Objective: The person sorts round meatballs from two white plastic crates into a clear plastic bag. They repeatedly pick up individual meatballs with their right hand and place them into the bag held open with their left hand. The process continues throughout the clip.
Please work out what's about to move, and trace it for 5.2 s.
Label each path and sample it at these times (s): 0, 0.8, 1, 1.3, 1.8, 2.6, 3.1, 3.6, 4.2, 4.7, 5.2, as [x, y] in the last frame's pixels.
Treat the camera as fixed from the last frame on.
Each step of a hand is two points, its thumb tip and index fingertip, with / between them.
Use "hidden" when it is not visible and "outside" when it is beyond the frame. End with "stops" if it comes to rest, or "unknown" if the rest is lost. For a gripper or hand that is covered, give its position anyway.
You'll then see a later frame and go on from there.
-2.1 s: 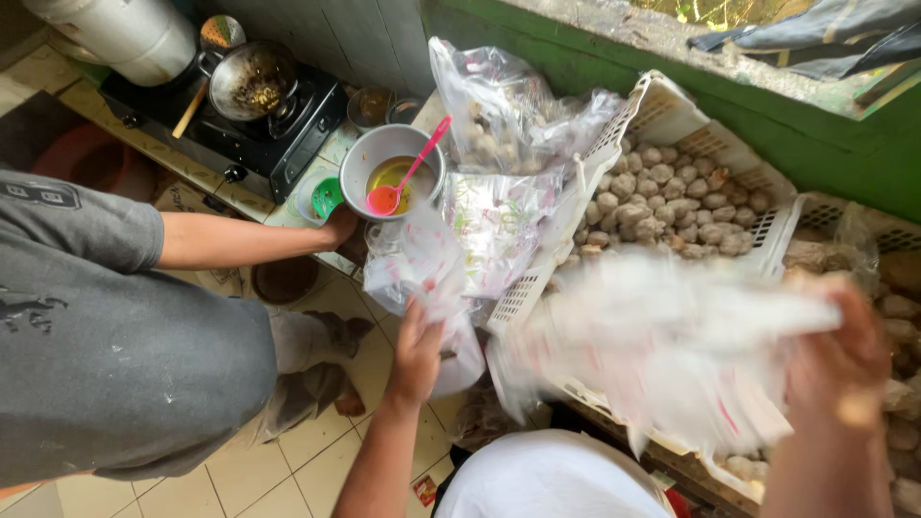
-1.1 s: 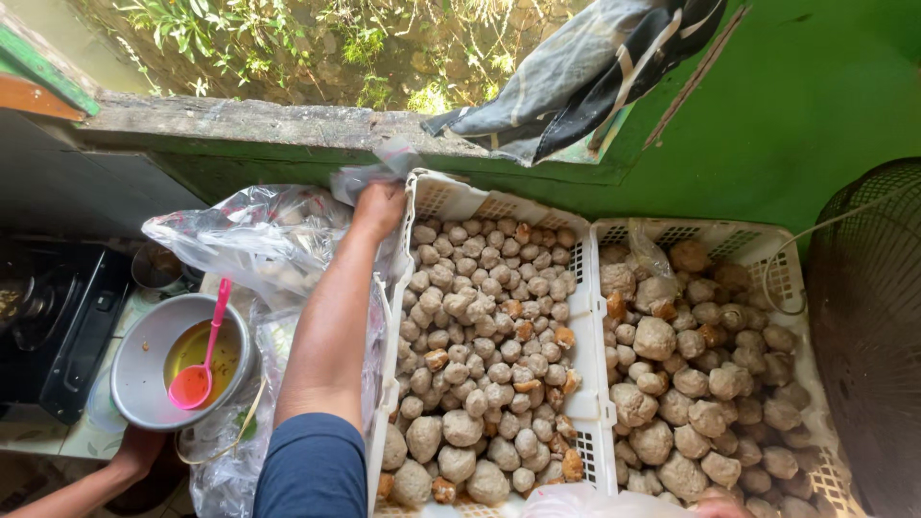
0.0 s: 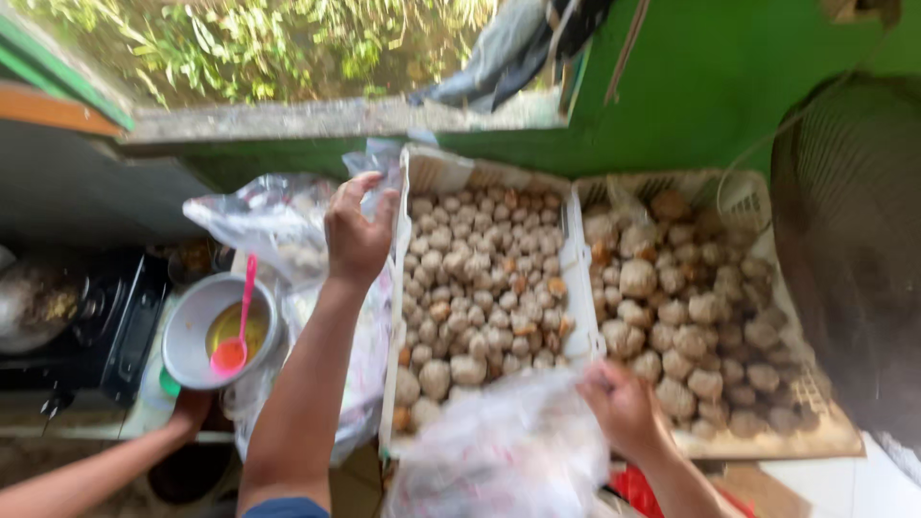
large clear plastic bag: [497, 449] [366, 514] outside outside outside outside outside outside outside outside outside
handful of small grey meatballs: hidden hidden hidden hidden hidden hidden hidden hidden [554, 246] [545, 264] [536, 281]
left hand: [395, 201]/[380, 183] [371, 510]/[342, 505] outside outside outside outside/[372, 496] outside/[403, 484] outside/[402, 498] outside/[378, 493] outside/[384, 503] [427, 494]/[396, 457]
right hand: [579, 386]/[586, 385] [388, 465]/[432, 465] [383, 466]/[425, 466] [376, 492]/[417, 480] outside [522, 246]/[499, 220] [513, 246]/[495, 227] [506, 233]/[489, 212] [583, 218]/[556, 219] [487, 243]/[471, 231] [502, 242]/[482, 228]

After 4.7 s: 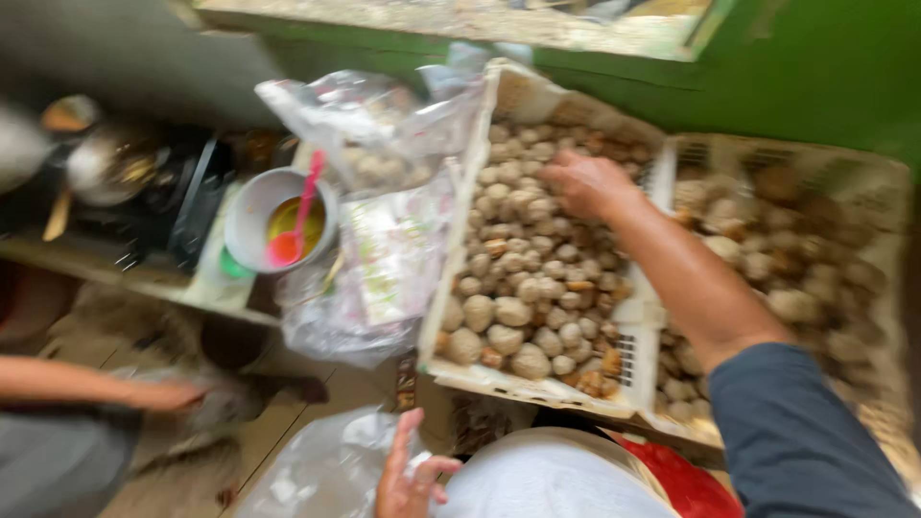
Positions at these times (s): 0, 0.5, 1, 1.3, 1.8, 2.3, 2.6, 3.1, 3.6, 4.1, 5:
large clear plastic bag: [324, 463] [340, 447] [315, 489] [281, 486] [373, 476] [425, 435] [419, 437] [452, 431] [420, 441] stops
handful of small grey meatballs: [634, 227] [618, 243] [602, 260] hidden hidden hidden hidden hidden hidden hidden hidden
handful of small grey meatballs: hidden hidden hidden hidden hidden hidden hidden hidden hidden [581, 245] [581, 222]
left hand: [432, 456]/[408, 412] [453, 416]/[430, 374] [414, 467]/[392, 414] outside/[427, 465] outside/[373, 457] [407, 485]/[408, 431] [412, 484]/[407, 437] [418, 486]/[413, 436] [413, 487]/[412, 436] [403, 481]/[406, 434] [393, 487]/[394, 443]
right hand: [570, 193]/[556, 176] [583, 197]/[567, 177] [644, 254]/[607, 241] [439, 457]/[413, 456] [406, 478]/[407, 449] [635, 219]/[625, 204] [628, 213]/[621, 190] [621, 219]/[611, 205] [534, 215]/[521, 196] [595, 212]/[571, 213] [607, 184]/[576, 188]

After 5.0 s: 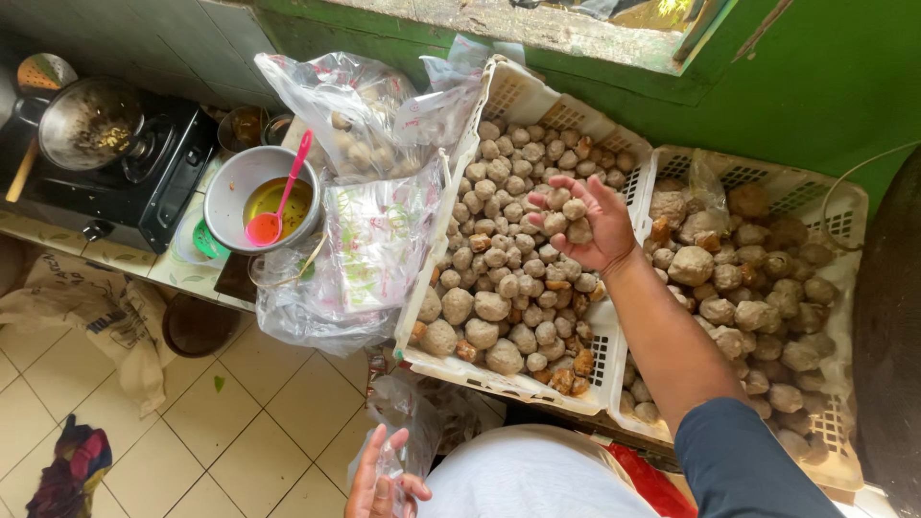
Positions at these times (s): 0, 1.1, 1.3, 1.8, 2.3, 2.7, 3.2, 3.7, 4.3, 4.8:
large clear plastic bag: [403, 424] [366, 461] [339, 479] [413, 436] [420, 418] [430, 413] [434, 414] [433, 421] [437, 420] [436, 431]
handful of small grey meatballs: [566, 216] [511, 387] [414, 484] hidden hidden hidden hidden hidden hidden hidden
handful of small grey meatballs: hidden hidden hidden hidden hidden hidden [579, 202] [581, 207] [584, 211] [571, 259]
left hand: [379, 473]/[378, 432] outside/[347, 453] outside/[331, 496] [363, 498]/[368, 434] [399, 465]/[391, 421] [408, 457]/[394, 418] [396, 453]/[393, 408] [395, 466]/[390, 417] [398, 469]/[394, 414] [404, 467]/[401, 412]
right hand: [592, 180]/[562, 183] [527, 369]/[486, 370] [391, 466]/[373, 466] [449, 445]/[436, 428] [501, 176]/[492, 130] [514, 176]/[521, 151] [619, 172]/[581, 172] [528, 200]/[529, 169] [569, 187]/[569, 176] [541, 240]/[535, 218]

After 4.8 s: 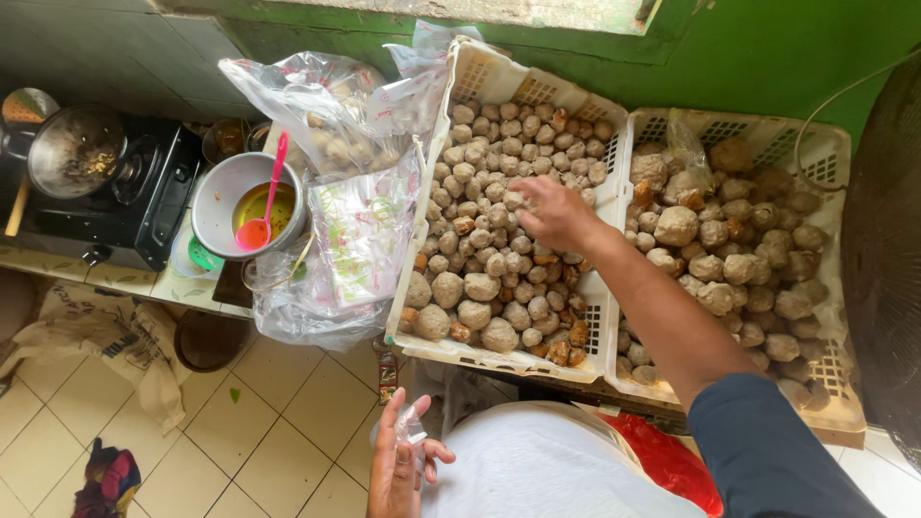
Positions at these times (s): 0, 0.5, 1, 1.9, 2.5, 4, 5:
large clear plastic bag: [429, 406] [428, 405] [410, 422] [437, 396] [452, 401] [443, 403] [426, 420]
handful of small grey meatballs: [549, 227] [534, 288] [513, 370] hidden hidden hidden hidden
left hand: [397, 442]/[395, 393] [391, 453]/[392, 398] [377, 501]/[382, 405] [410, 445]/[415, 394] [419, 437]/[418, 396] [404, 451]/[409, 408] [388, 506]/[398, 407]
right hand: [518, 212]/[511, 191] [511, 212]/[498, 209] [530, 338]/[490, 337] [518, 199]/[518, 197] [469, 177]/[463, 137] [512, 189]/[506, 169] [530, 368]/[491, 381]

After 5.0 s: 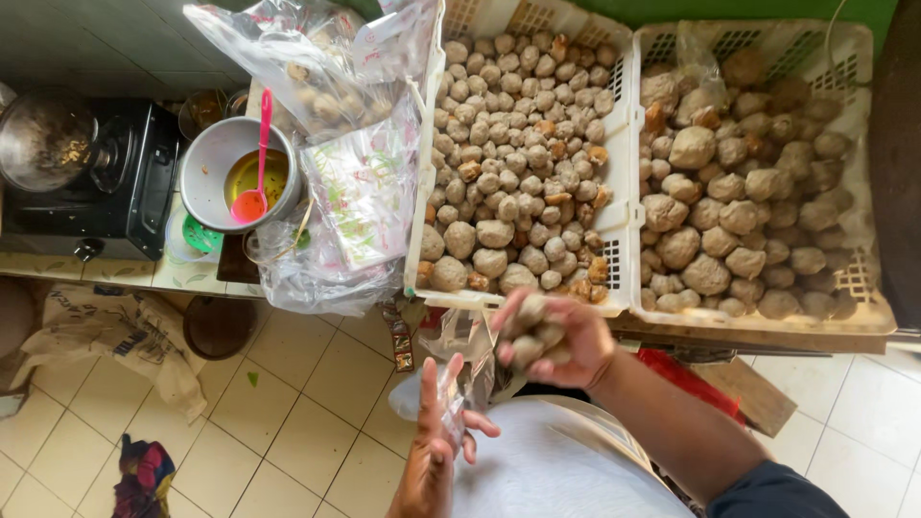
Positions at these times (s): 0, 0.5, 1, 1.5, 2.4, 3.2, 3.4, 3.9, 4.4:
large clear plastic bag: [453, 367] [467, 376] [467, 356] [473, 351] [465, 354] [454, 362] [453, 362] [473, 357] [473, 364]
handful of small grey meatballs: hidden hidden hidden hidden [549, 187] hidden hidden hidden [564, 240]
left hand: [429, 449]/[422, 361] [399, 442]/[407, 362] [441, 418]/[434, 352] [438, 412]/[428, 352] [436, 398]/[431, 338] [437, 415]/[431, 353] [434, 418]/[428, 353] [442, 413]/[442, 347] [429, 423]/[432, 348]
right hand: [550, 303]/[513, 321] [490, 375]/[479, 368] [451, 140]/[461, 108] [446, 142]/[453, 120] [565, 154]/[533, 153] [499, 155]/[486, 141] [511, 157]/[496, 149] [517, 196]/[501, 173] [570, 208]/[534, 207]

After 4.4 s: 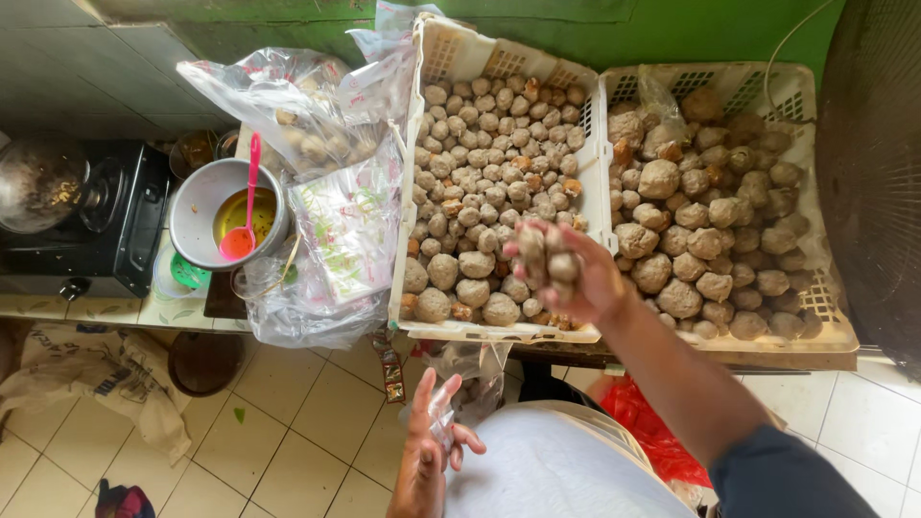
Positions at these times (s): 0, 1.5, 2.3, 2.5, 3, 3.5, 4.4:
handful of small grey meatballs: hidden hidden [500, 150] [513, 168] [501, 162] [490, 157] hidden
left hand: [416, 446]/[421, 370] [433, 449]/[422, 374] [430, 436]/[423, 368] [428, 433]/[423, 364] [428, 433]/[424, 365] [421, 439]/[420, 366] [378, 489]/[386, 380]
right hand: [551, 230]/[518, 230] [426, 209]/[417, 161] [505, 124]/[478, 120] [534, 136]/[500, 135] [446, 154]/[451, 136] [472, 132]/[463, 134] [500, 367]/[490, 361]

